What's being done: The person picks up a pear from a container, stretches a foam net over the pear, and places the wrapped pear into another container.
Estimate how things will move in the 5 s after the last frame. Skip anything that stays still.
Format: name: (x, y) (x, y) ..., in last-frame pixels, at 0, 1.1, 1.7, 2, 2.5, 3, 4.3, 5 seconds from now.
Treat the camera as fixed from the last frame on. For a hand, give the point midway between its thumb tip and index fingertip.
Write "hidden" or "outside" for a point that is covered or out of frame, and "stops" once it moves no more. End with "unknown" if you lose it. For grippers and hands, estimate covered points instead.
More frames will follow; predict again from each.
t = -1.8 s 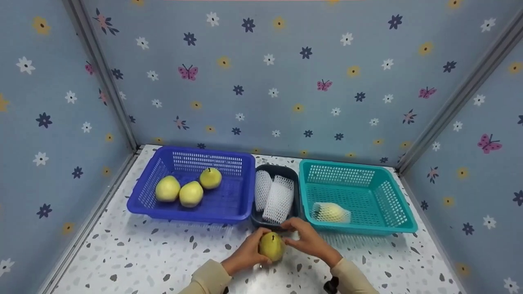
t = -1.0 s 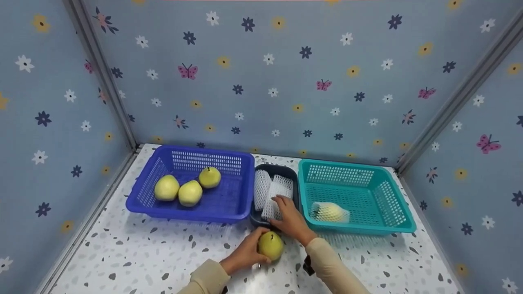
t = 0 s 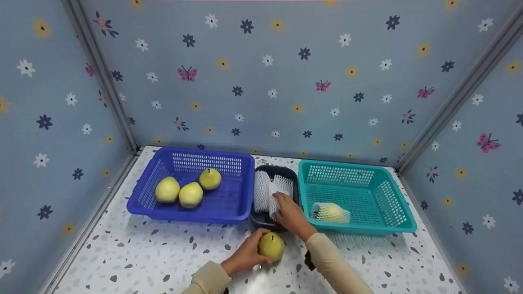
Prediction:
white foam net sleeve: (279, 198) (289, 192) (292, 206) (291, 211) (290, 215) (287, 216) (283, 218) (287, 230)
left hand: (266, 243) (266, 243) (265, 242) (265, 242) (263, 225) (262, 206) (259, 199) (270, 208)
right hand: (269, 198) (289, 181) (295, 192) (295, 198) (293, 203) (287, 204) unknown

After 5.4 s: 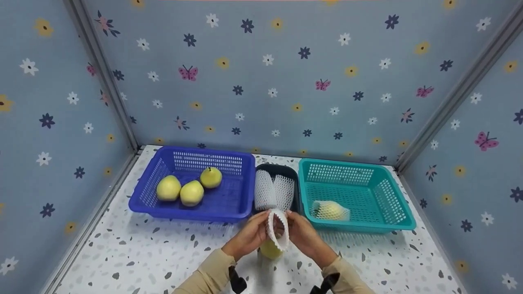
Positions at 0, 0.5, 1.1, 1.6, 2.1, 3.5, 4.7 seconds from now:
white foam net sleeve: (278, 229) (276, 226) (274, 237) (274, 241) (274, 243) (275, 249) (274, 241)
left hand: (268, 208) (262, 209) (258, 220) (258, 224) (257, 224) (255, 228) (268, 225)
right hand: (278, 210) (280, 210) (278, 222) (277, 226) (275, 227) (276, 228) (282, 220)

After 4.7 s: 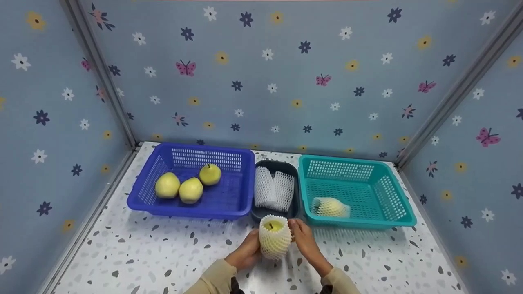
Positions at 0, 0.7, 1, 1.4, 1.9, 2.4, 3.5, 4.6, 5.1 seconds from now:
yellow-green pear: (275, 236) (277, 234) (278, 232) (286, 223) (308, 194) (320, 176) (323, 178) (317, 185) (319, 186)
white foam net sleeve: (275, 238) (277, 235) (278, 234) (286, 224) (307, 193) (319, 175) (320, 177) (314, 184) (316, 185)
left hand: (268, 222) (263, 221) (263, 222) (264, 220) (252, 207) (235, 198) (234, 202) stops
right hand: (282, 217) (270, 229) (272, 228) (279, 218) (301, 190) (314, 174) (320, 175) (313, 182) (313, 177)

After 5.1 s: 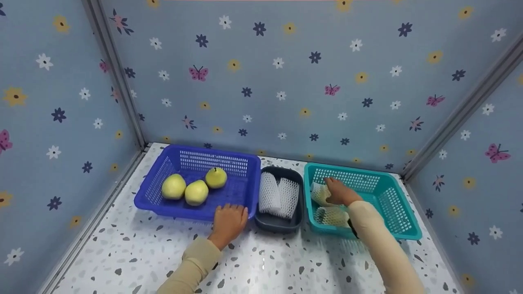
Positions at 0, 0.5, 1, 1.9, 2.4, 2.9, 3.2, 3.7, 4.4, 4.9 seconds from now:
yellow pear: (196, 193) (196, 193) (196, 193) (197, 191) (199, 189) (200, 191) (200, 192) (199, 188) (214, 183) (246, 196)
left hand: (238, 207) (238, 206) (239, 206) (204, 181) (197, 183) (197, 185) (196, 187) (195, 184) (212, 179) (244, 192)
right hand: (318, 185) (309, 186) (305, 202) (306, 216) (306, 218) (305, 218) (306, 218) (306, 218) (306, 214) (291, 206)

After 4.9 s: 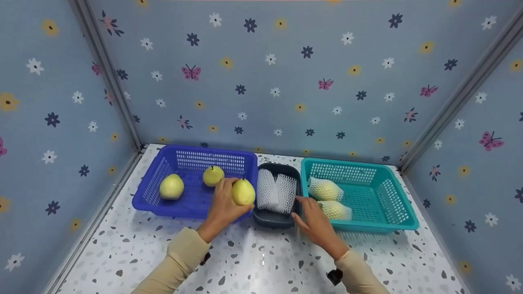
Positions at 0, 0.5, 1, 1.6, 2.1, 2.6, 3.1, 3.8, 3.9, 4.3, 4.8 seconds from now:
yellow pear: (243, 193) (270, 211) (276, 220) (278, 226) (278, 232) (275, 238) (273, 242) stops
left hand: (240, 189) (267, 207) (274, 217) (274, 224) (273, 230) (270, 236) (268, 239) stops
right hand: (288, 201) (272, 203) (271, 213) (274, 219) (274, 226) (271, 233) (269, 236) (269, 239) (270, 239) (271, 238) (281, 219)

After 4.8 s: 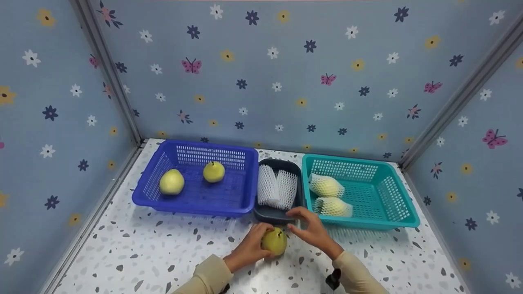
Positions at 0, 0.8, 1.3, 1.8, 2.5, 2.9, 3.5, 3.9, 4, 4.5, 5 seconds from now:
white foam net sleeve: (267, 185) (267, 185) (267, 184) (267, 183) (273, 178) (276, 176) (287, 185) (291, 198) (292, 201) (294, 209) (291, 211)
left hand: (269, 237) (268, 238) (268, 238) (268, 238) (268, 238) (269, 237) (269, 238) (269, 238) (269, 238) (270, 237) (263, 209)
right hand: (281, 215) (266, 189) (264, 190) (265, 185) (276, 168) (280, 163) (295, 171) (299, 182) (300, 185) (303, 194) (301, 194)

